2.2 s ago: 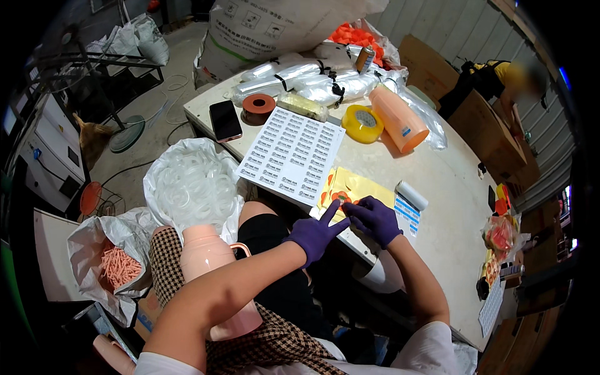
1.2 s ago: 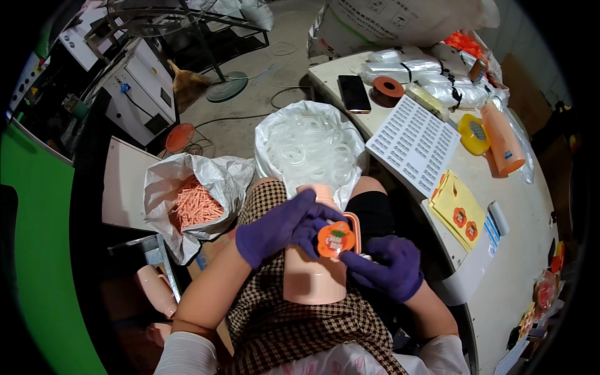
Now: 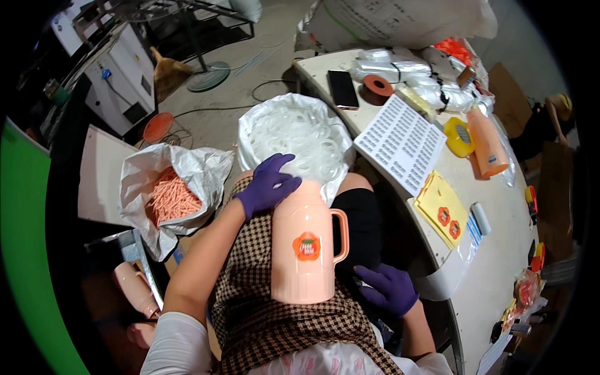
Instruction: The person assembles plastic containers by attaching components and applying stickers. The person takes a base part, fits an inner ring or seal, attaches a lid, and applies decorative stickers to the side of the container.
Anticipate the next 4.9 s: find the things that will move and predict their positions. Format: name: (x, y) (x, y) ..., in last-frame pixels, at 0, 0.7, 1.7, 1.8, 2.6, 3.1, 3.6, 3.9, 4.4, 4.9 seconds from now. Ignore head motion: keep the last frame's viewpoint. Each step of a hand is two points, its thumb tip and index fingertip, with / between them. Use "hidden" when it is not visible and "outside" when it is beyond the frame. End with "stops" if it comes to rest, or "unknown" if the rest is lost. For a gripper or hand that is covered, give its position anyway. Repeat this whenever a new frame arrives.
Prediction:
pink plastic jug shell: (303, 244) (312, 248) (312, 247) (311, 247) (314, 246) (323, 242) (411, 181) (446, 152) (480, 119) (480, 119)
pink plastic jug shell: (136, 289) (136, 289) (136, 289) (136, 289) (136, 289) (136, 289) (136, 289) (144, 280) (133, 272) (223, 265)
small tape-wrapped knife: (362, 282) (409, 172) (343, 246) (343, 241) (417, 180) (450, 147) stops
small clear brand label: hidden hidden (314, 237) (315, 233) (317, 233) (339, 210) hidden hidden hidden hidden
left hand: (293, 187)/(293, 179) (382, 189)/(399, 174) (293, 218)/(302, 204) (295, 223)/(304, 204) (307, 243)/(298, 214) (301, 274)/(295, 241) (259, 266)/(257, 247) (149, 306)/(155, 307) (133, 292)/(138, 297) (222, 292)/(215, 276)
right hand: (363, 290)/(359, 269) (414, 171)/(418, 169) (333, 256)/(325, 240) (332, 252)/(324, 234) (415, 203)/(422, 176) (334, 309)/(351, 250) (461, 196)/(451, 183) (401, 206)/(389, 191) (355, 219)/(347, 209) (225, 261)/(213, 240)

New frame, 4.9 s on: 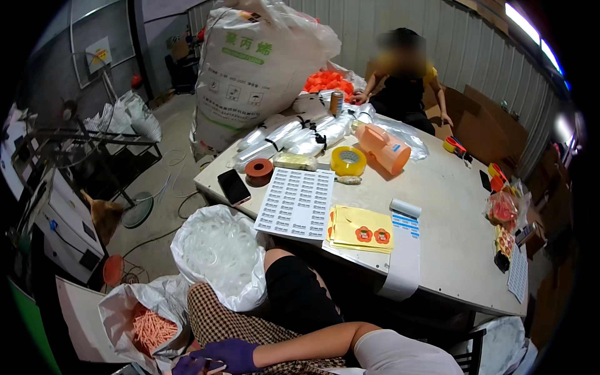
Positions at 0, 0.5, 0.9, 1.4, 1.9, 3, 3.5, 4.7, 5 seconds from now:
pink plastic jug shell: (212, 368) (197, 350) (205, 356) (122, 319) (194, 352) (207, 350) (205, 347) (208, 340) (267, 304)
pink plastic sprue stick: (216, 369) (205, 349) (234, 340) hidden hidden hidden hidden hidden hidden
left hand: outside (215, 356)/(171, 344) (244, 350)/(218, 339) (133, 323)/(100, 315) (217, 364)/(180, 347) (230, 358)/(187, 339) (233, 362)/(181, 339) (248, 359)/(234, 348) (284, 365)/(287, 362)
right hand: (209, 364)/(194, 351) (225, 364)/(204, 347) (243, 362)/(231, 350) (178, 326)/(157, 311) (219, 255)/(218, 252) (234, 347)/(233, 341) (213, 363)/(215, 362) (447, 249)/(454, 230) (444, 243)/(449, 226)

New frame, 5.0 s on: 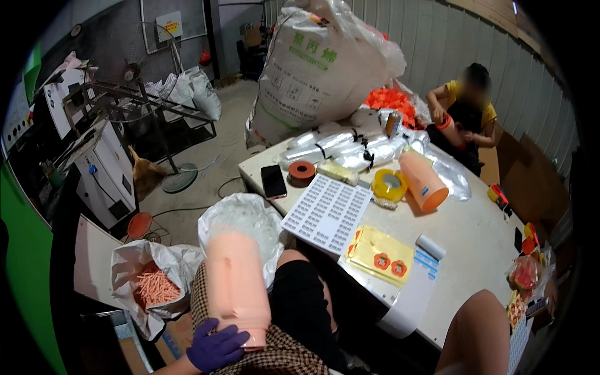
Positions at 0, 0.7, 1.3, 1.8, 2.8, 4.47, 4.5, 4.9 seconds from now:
pink plastic jug shell: (237, 289) (248, 300) (245, 299) (254, 302) (218, 298) (249, 311) (249, 311) (243, 301)
orange flower sticker: (382, 262) (382, 262) (382, 262) (382, 262) (382, 262) (344, 311) (330, 310) (250, 309)
blue and white barcode sticker: hidden hidden (429, 277) (430, 284) (261, 264) hidden hidden hidden
left hand: (236, 351)/(239, 348) (239, 352)/(241, 348) (239, 351)/(243, 347) (250, 354)/(255, 345) (194, 333)/(176, 295) (357, 229)/(380, 208) (341, 221)/(365, 197) (191, 263)/(181, 227)
right hand: (427, 271)/(437, 254) (474, 321)/(490, 309) (424, 281)/(429, 273) (424, 284)/(427, 282) (268, 262)/(274, 245) (358, 302)/(361, 288) (342, 302)/(347, 281) (258, 303)/(260, 270)

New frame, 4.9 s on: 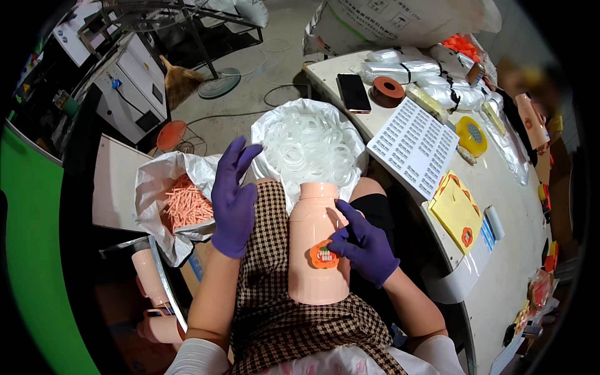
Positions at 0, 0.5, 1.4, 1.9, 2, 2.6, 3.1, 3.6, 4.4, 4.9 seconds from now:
pink plastic jug shell: (318, 244) (317, 246) (318, 256) (322, 256) (322, 256) (322, 256) (322, 256) (323, 250) (324, 248) (318, 251)
small tape-wrapped knife: (466, 155) (466, 155) (458, 155) (426, 166) (424, 165) (436, 170) (413, 203) (372, 250) (355, 248) (405, 192)
small clear brand label: hidden hidden hidden hidden hidden hidden hidden (347, 242) (334, 241) (321, 241)
left hand: (253, 189)/(243, 136) (307, 190)/(309, 183) (337, 190)/(321, 195) (402, 164)/(418, 154) (395, 166)/(414, 159) (394, 169)/(411, 163) (397, 171)/(410, 166) (302, 196)/(312, 189) (327, 240)/(315, 242) (304, 277)/(290, 252)
right hand: (334, 247)/(340, 203) (330, 256)/(343, 227) (461, 162)/(464, 156) (426, 172)/(427, 166) (424, 171)/(426, 166) (438, 172)/(437, 158) (431, 161)/(431, 159) (370, 258)/(358, 245) (359, 257)/(339, 243) (427, 184)/(427, 159)

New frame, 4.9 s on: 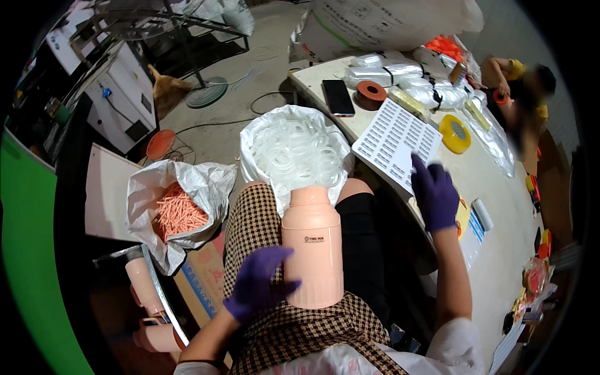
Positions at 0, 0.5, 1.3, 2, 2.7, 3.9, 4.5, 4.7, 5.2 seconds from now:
pink plastic jug shell: (312, 247) (314, 238) (518, 111) stops
pink plastic jug shell: (157, 337) (157, 337) (157, 337) (157, 337) (157, 337) (157, 337) (157, 337) (180, 327) (295, 258)
small tape-wrapped knife: (391, 189) (423, 140) stops
small clear brand label: (314, 239) (320, 211) hidden hidden hidden hidden hidden hidden hidden
left hand: (300, 275)/(284, 251) (306, 285)/(300, 255) (296, 260)/(300, 250) (296, 262)/(296, 253) (331, 245)/(332, 237) (254, 277)/(259, 266) (175, 304)/(162, 316) (192, 257)/(166, 254) (250, 234)/(231, 209)
right hand: (412, 180)/(412, 156) (335, 286)/(347, 247) (285, 253)/(276, 241) (286, 255)/(278, 244) (290, 248)/(284, 239) (353, 216)/(345, 208) (320, 245)/(316, 237) (304, 248)/(298, 238) (359, 228)/(343, 213)

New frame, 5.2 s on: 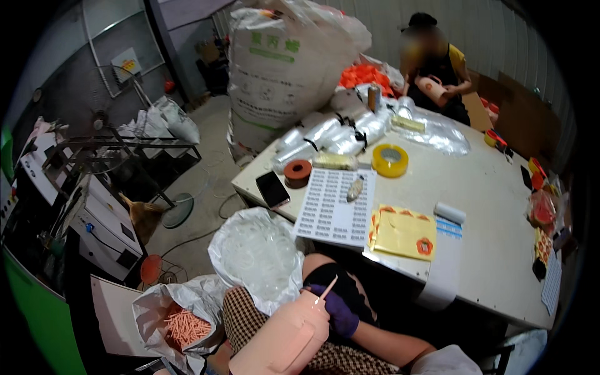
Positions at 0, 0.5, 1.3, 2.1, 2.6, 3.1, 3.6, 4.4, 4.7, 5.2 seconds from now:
pink plastic jug shell: (281, 339) (298, 317) (291, 323) (286, 326) (286, 328) (279, 341) (273, 319) (227, 363) (178, 335) (231, 360)
pink plastic sprue stick: (328, 288) (338, 276) (325, 280) (321, 280) (322, 281) (322, 283) (282, 311) (244, 361) hidden hidden
left hand: (232, 332)/(214, 316) (272, 306)/(268, 291) (258, 298)/(266, 288) (255, 303)/(265, 294) (259, 305)/(263, 293) (252, 304)/(258, 295) (263, 352)/(223, 322) (248, 366)/(222, 356) (180, 345)/(138, 335) (234, 364)/(210, 351)
right hand: (322, 297)/(307, 288) (333, 281)/(314, 279) (322, 287)/(303, 283) (320, 289)/(299, 285) (320, 290)/(299, 286) (322, 293)/(302, 285) (286, 326)/(297, 285) (256, 372)/(248, 367) (220, 344)/(194, 342) (280, 253)/(277, 251)

